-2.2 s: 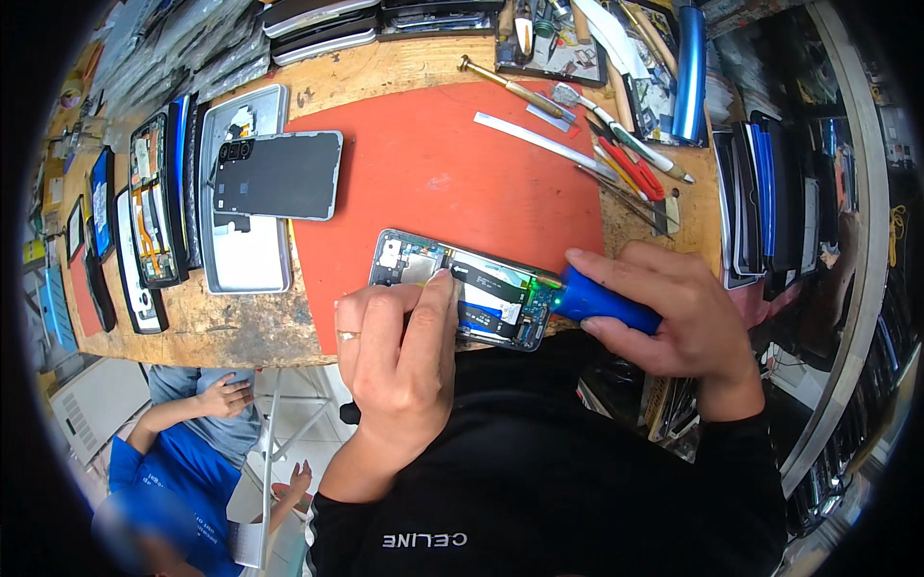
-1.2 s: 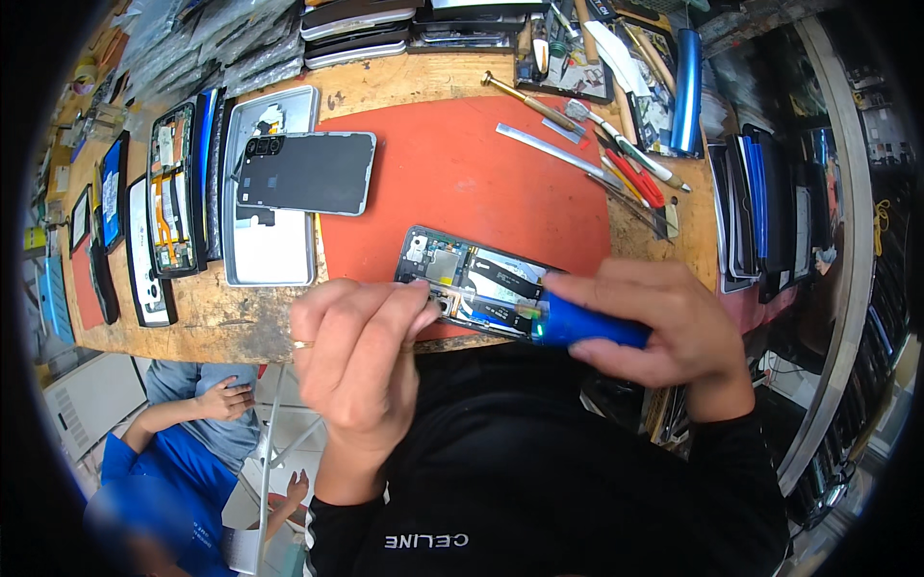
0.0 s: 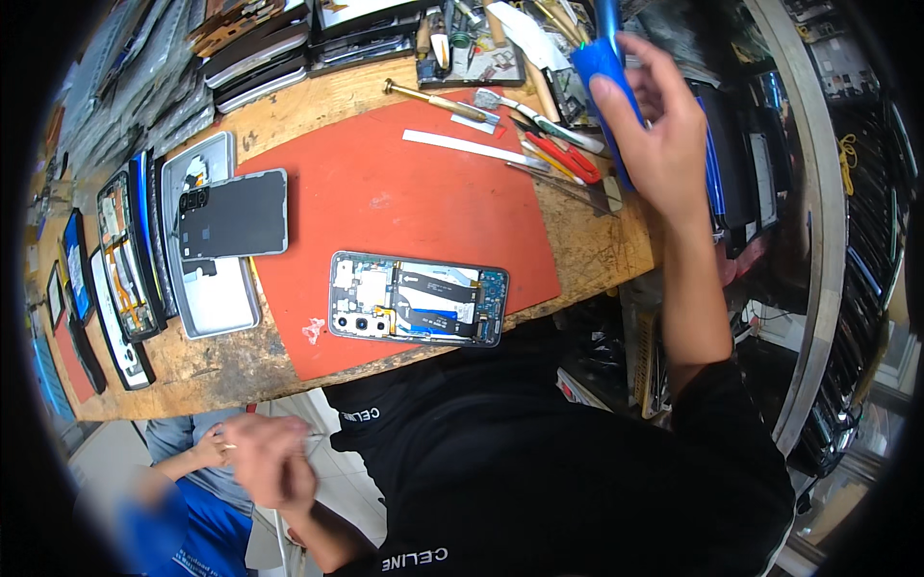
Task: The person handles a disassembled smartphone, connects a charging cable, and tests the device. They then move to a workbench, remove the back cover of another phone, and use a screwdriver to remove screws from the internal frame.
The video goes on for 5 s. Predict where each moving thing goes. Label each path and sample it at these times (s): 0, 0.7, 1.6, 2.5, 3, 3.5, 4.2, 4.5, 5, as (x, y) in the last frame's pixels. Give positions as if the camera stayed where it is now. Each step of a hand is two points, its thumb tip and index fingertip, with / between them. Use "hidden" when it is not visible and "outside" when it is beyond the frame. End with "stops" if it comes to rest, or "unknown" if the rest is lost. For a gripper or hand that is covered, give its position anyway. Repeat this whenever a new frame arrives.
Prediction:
blue cylindrical rotary tool: (606, 87) (570, 20) (573, 40) stops
opened smartphone with exposed internals: (417, 300) (417, 300) (415, 248) (420, 247) (408, 250) (400, 252) (419, 246) (434, 243) (438, 245)
left hand: (303, 431)/(295, 430) (270, 377)/(255, 365) (194, 336)/(192, 331) (197, 305)/(189, 305) (463, 459)/(478, 418) (510, 527)/(533, 511) (83, 386)/(86, 383) (69, 346)/(80, 388) (69, 353)/(72, 378)
right hand: (599, 89)/(617, 47) (568, 11)/outside (450, 306)/(453, 216) (444, 300)/(449, 209) (432, 299)/(442, 216) (431, 303)/(441, 229) (450, 298)/(455, 231) (464, 295)/(468, 224) (463, 297)/(472, 224)

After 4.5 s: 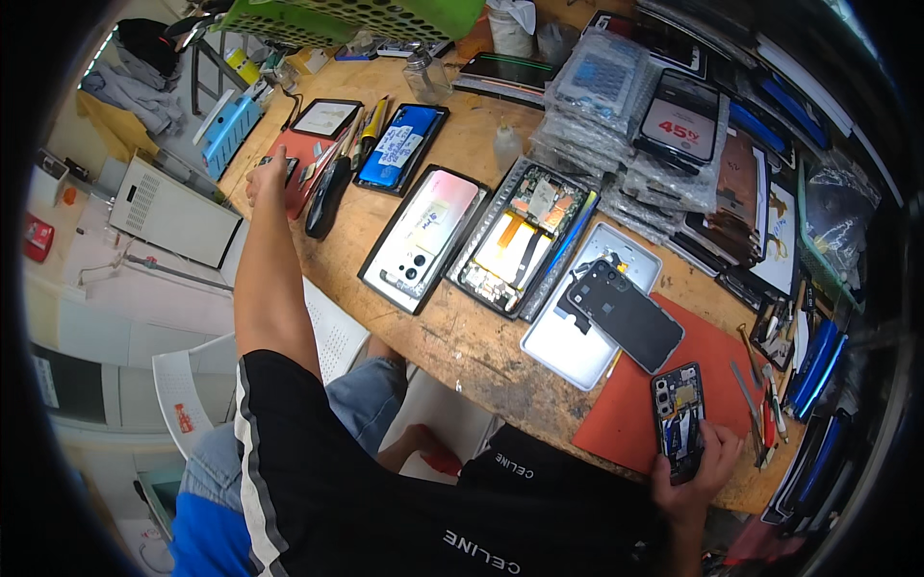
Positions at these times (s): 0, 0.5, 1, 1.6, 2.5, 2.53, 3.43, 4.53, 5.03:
dark phone back cover: (625, 316) (625, 316) (625, 316) (625, 316) (625, 316) (625, 316) (625, 317) (765, 275) (762, 316)
small black smartphone: (286, 169) (263, 150) (266, 149) (300, 141) (307, 147) stops
left hand: (283, 151)/(251, 179) (276, 153)/(253, 165) (247, 160)/(256, 156) (279, 145)/(283, 143) (253, 145)/(243, 133) (252, 149)/(241, 137) (570, 320)/(608, 279) (754, 285)/(747, 282) (748, 306)/(742, 305)
right hand: (667, 460)/(706, 426) (667, 461)/(707, 427) (665, 460)/(705, 426) (667, 460)/(706, 427) (652, 462)/(698, 423) (652, 463)/(698, 424) (654, 463)/(696, 428) (781, 331)/(763, 332) (775, 343)/(767, 350)

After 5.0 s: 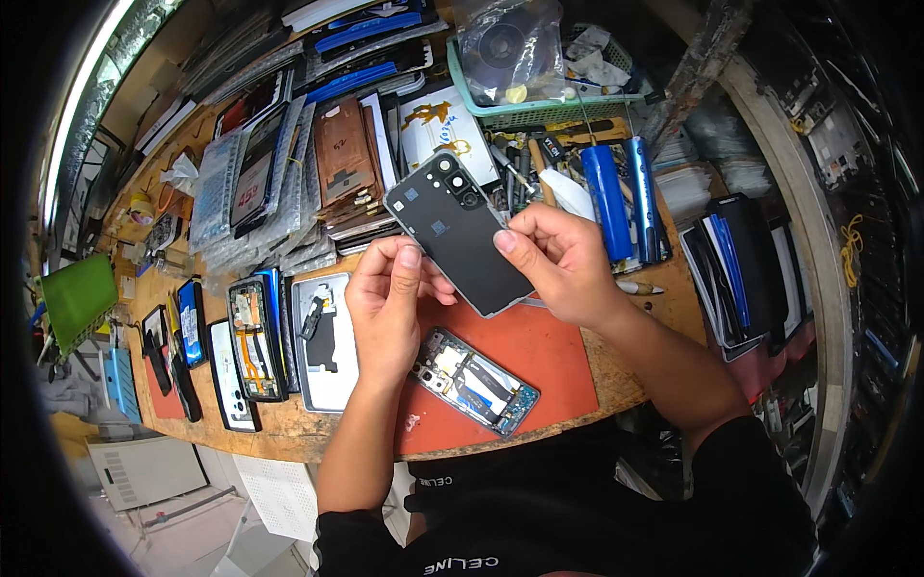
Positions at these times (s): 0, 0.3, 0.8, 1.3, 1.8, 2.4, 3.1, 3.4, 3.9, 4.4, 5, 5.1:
dark phone back cover: (462, 234) (455, 243) (441, 275) (442, 286) (446, 283) (450, 273) (459, 252) (459, 245) (454, 247) (452, 247) (449, 256) (452, 261)
left hand: (419, 250)/(424, 249) (404, 256)/(416, 264) (341, 240)/(346, 252) (352, 243)/(363, 257) (377, 252)/(371, 254) (333, 238)/(347, 253) (417, 259)/(420, 257) (427, 262)/(426, 251) (395, 250)/(419, 257) (412, 261)/(417, 262) stops
right hand: (500, 243)/(503, 255) (496, 253)/(500, 266) (483, 284)/(493, 288) (481, 290)/(487, 291) (482, 287)/(487, 290) (486, 278)/(492, 284) (497, 251)/(492, 259) (501, 248)/(495, 251) (494, 262)/(491, 265) (492, 262)/(489, 264) (486, 266)/(490, 278) (495, 254)/(495, 270)

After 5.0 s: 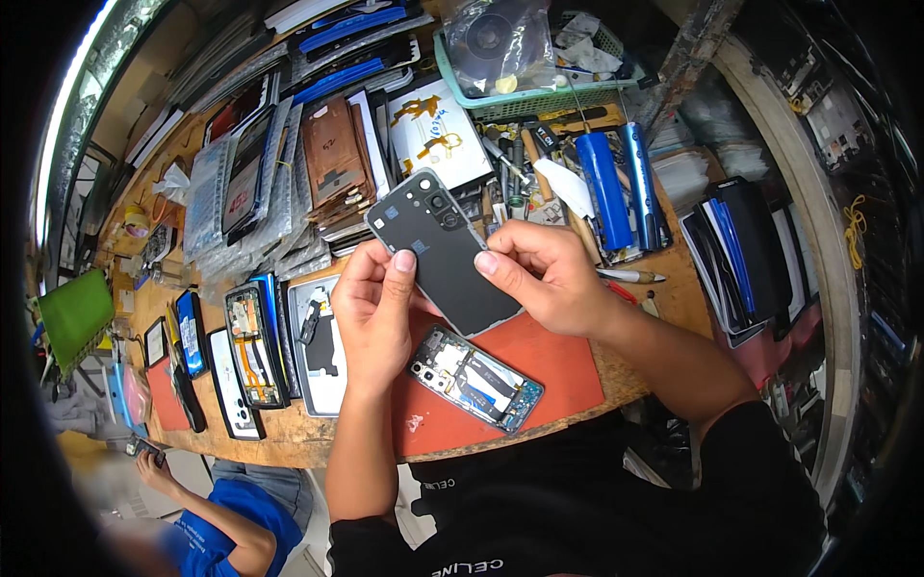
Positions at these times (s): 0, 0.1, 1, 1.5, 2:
dark phone back cover: (445, 252) (448, 257) (433, 248) (413, 228) (349, 241)
left hand: (399, 250)/(413, 253) (406, 253)/(414, 257) (391, 251)/(399, 253) (382, 256)/(399, 228) (383, 266)/(350, 205)
right hand: (482, 260)/(488, 272) (491, 247)/(491, 264) (482, 259)/(485, 272) (494, 254)/(495, 263) (481, 248)/(468, 268)

